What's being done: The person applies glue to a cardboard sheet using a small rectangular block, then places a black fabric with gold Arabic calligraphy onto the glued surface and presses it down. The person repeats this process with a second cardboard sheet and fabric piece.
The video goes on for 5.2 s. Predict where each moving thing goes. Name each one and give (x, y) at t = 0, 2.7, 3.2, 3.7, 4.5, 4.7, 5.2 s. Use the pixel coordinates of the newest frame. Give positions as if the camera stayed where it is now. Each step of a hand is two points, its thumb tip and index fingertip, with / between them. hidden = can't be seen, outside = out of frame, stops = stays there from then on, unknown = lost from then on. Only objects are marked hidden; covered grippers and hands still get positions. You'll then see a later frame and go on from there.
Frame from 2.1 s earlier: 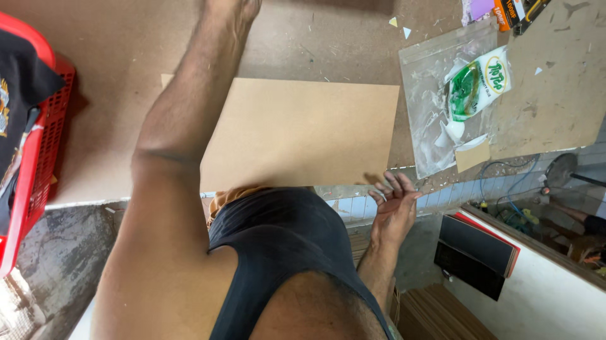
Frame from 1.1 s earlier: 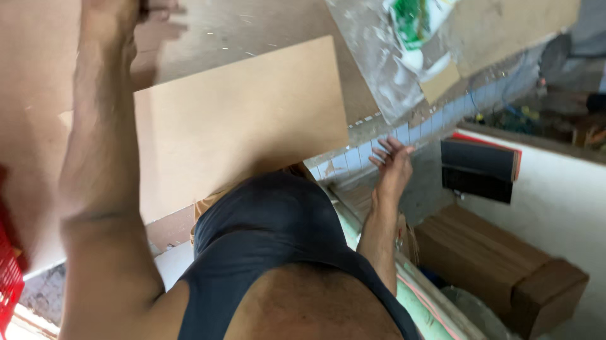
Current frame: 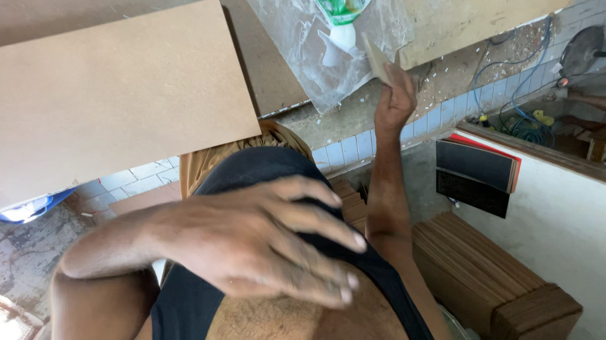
large brown cardboard sheet: (99, 99) hidden (159, 89) (163, 94) (171, 95) (165, 89) (167, 91)
small rectangular glue spreader: (378, 60) (46, 146) (192, 128) (221, 128) (117, 127) (134, 115) (89, 151)
right hand: (386, 79)/(387, 66) (84, 157)/(84, 150) (200, 144)/(203, 134) (223, 138)/(226, 129) (139, 148)/(139, 138) (153, 130)/(158, 129) (129, 166)/(125, 156)

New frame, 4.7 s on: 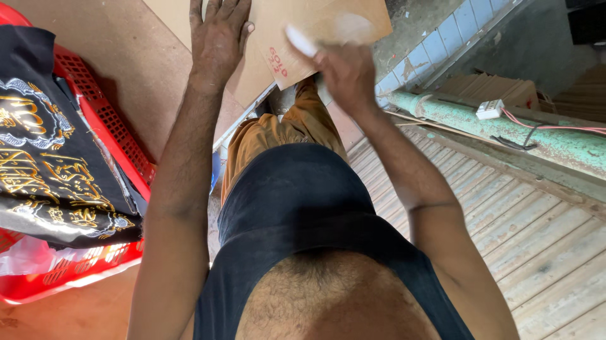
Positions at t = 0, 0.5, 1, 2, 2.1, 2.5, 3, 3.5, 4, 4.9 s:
large brown cardboard sheet: (303, 19) (302, 22) (310, 24) (279, 45) (274, 46) (266, 47) (284, 36) (280, 21) (282, 9) outside
small rectangular glue spreader: (308, 43) (281, 96) (442, 57) outside outside (361, 62) (277, 107) outside outside (221, 120)
left hand: (252, 24)/outside (253, 24)/outside (285, 107)/(260, 57) (239, 145)/(195, 133) (239, 143)/(194, 131) (238, 136)/(182, 122) (233, 97)/(185, 84) (181, 35)/(179, 47) (177, 37)/(179, 42) (168, 45)/(180, 48)
right hand: (323, 57)/(326, 55) (310, 104)/(304, 95) (446, 74)/(443, 59) outside outside (380, 72)/(374, 58) (307, 102)/(301, 96) outside/(320, 2) outside (239, 127)/(235, 107)

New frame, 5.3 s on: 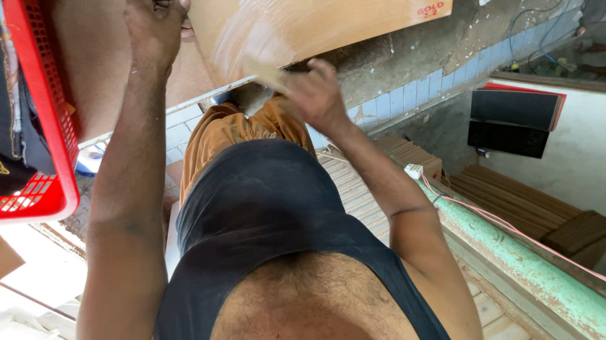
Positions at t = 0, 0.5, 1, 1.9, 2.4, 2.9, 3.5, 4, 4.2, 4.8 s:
large brown cardboard sheet: (308, 24) (302, 18) (281, 23) (289, 31) (265, 36) (285, 23) (293, 39) (313, 31) (308, 22) (316, 25)
small rectangular glue spreader: (268, 74) (261, 94) (319, 86) (425, 71) (504, 23) (487, 35) (348, 35) (377, 30) (325, 45) (284, 112)
left hand: outside (181, 3)/(173, 1) (187, 10)/(179, 9) (134, 44)/(136, 50) (181, 126)/(165, 109) (306, 104)/(313, 107) (247, 61)/(236, 25) (256, 42)/(240, 6) (257, 38)/outside (259, 37)/(249, 3)
right hand: (287, 86)/(287, 82) (282, 96)/(284, 93) (298, 16)/(293, 7) (423, 86)/(417, 81) (501, 43)/(494, 33) (488, 53)/(479, 46) (361, 61)/(362, 45) (379, 65)/(384, 51) (327, 77)/(326, 65) (310, 124)/(303, 116)

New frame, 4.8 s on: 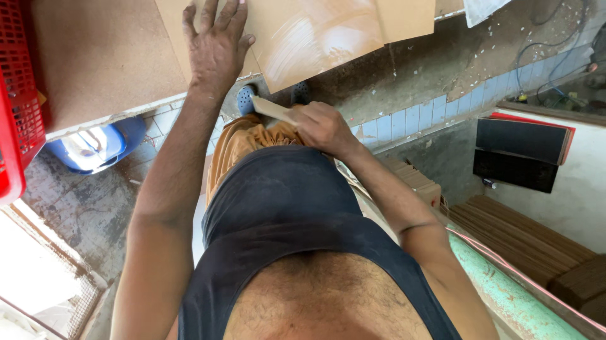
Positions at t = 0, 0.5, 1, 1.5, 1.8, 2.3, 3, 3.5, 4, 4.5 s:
large brown cardboard sheet: (308, 28) (257, 9) (229, 13) outside outside (204, 5) (221, 19) (217, 4) outside outside
small rectangular glue spreader: (275, 110) (370, 96) (399, 48) (383, 29) (380, 30) (310, 92) (262, 54) (236, 115) outside outside
left hand: (253, 38)/(243, 4) (270, 124)/(269, 76) (187, 138)/(138, 93) (156, 120)/(114, 97) (142, 119)/(99, 94) (133, 118)/(79, 84) (136, 120)/(87, 91) (132, 116)/(81, 86) (133, 98)/(83, 58) (124, 112)/(72, 71)
right hand: (300, 122)/(293, 114) (370, 110)/(364, 102) (395, 65)/(397, 50) (381, 45)/(388, 26) (378, 46)/(385, 28) (325, 96)/(316, 86) (274, 77)/(276, 71) (249, 115)/(245, 110) (417, 18)/(421, 14) outside

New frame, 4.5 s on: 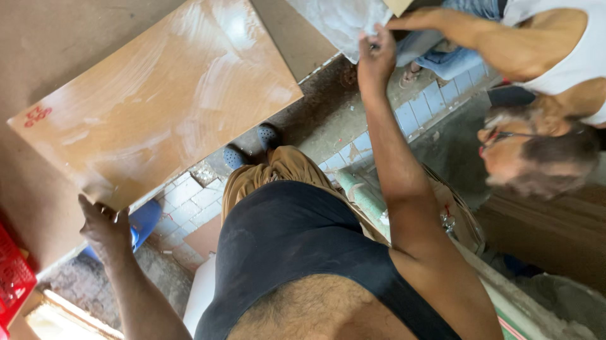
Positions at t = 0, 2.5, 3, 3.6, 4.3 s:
large brown cardboard sheet: (161, 104) (240, 79) stops
black fabric with gold calligraphy: hidden (2, 215) (19, 263) (176, 229) (219, 196)
left hand: (125, 212)/(79, 196) (66, 228)/(36, 252) (194, 257)/(170, 243) (62, 248)/(53, 247) (96, 273)/(84, 272)
right hand: (359, 33)/(368, 26) (203, 194)/(200, 176) (126, 161)/(128, 151) (292, 161)/(295, 155) (346, 123)/(347, 118)

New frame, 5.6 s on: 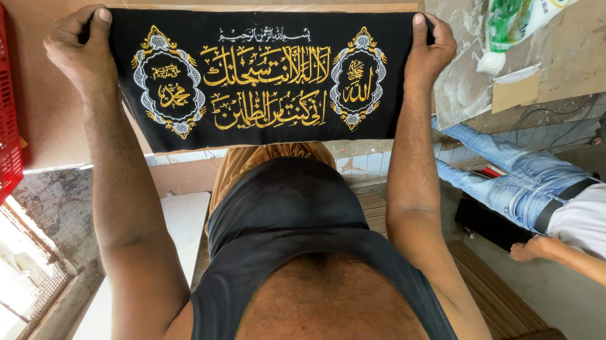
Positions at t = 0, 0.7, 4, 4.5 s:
black fabric with gold calligraphy: (265, 80) (264, 77) (297, 81) (283, 76)
right hand: (418, 17)/(421, 16) (416, 16)/(417, 24) (414, 106)/(412, 112) (401, 109)/(401, 111)

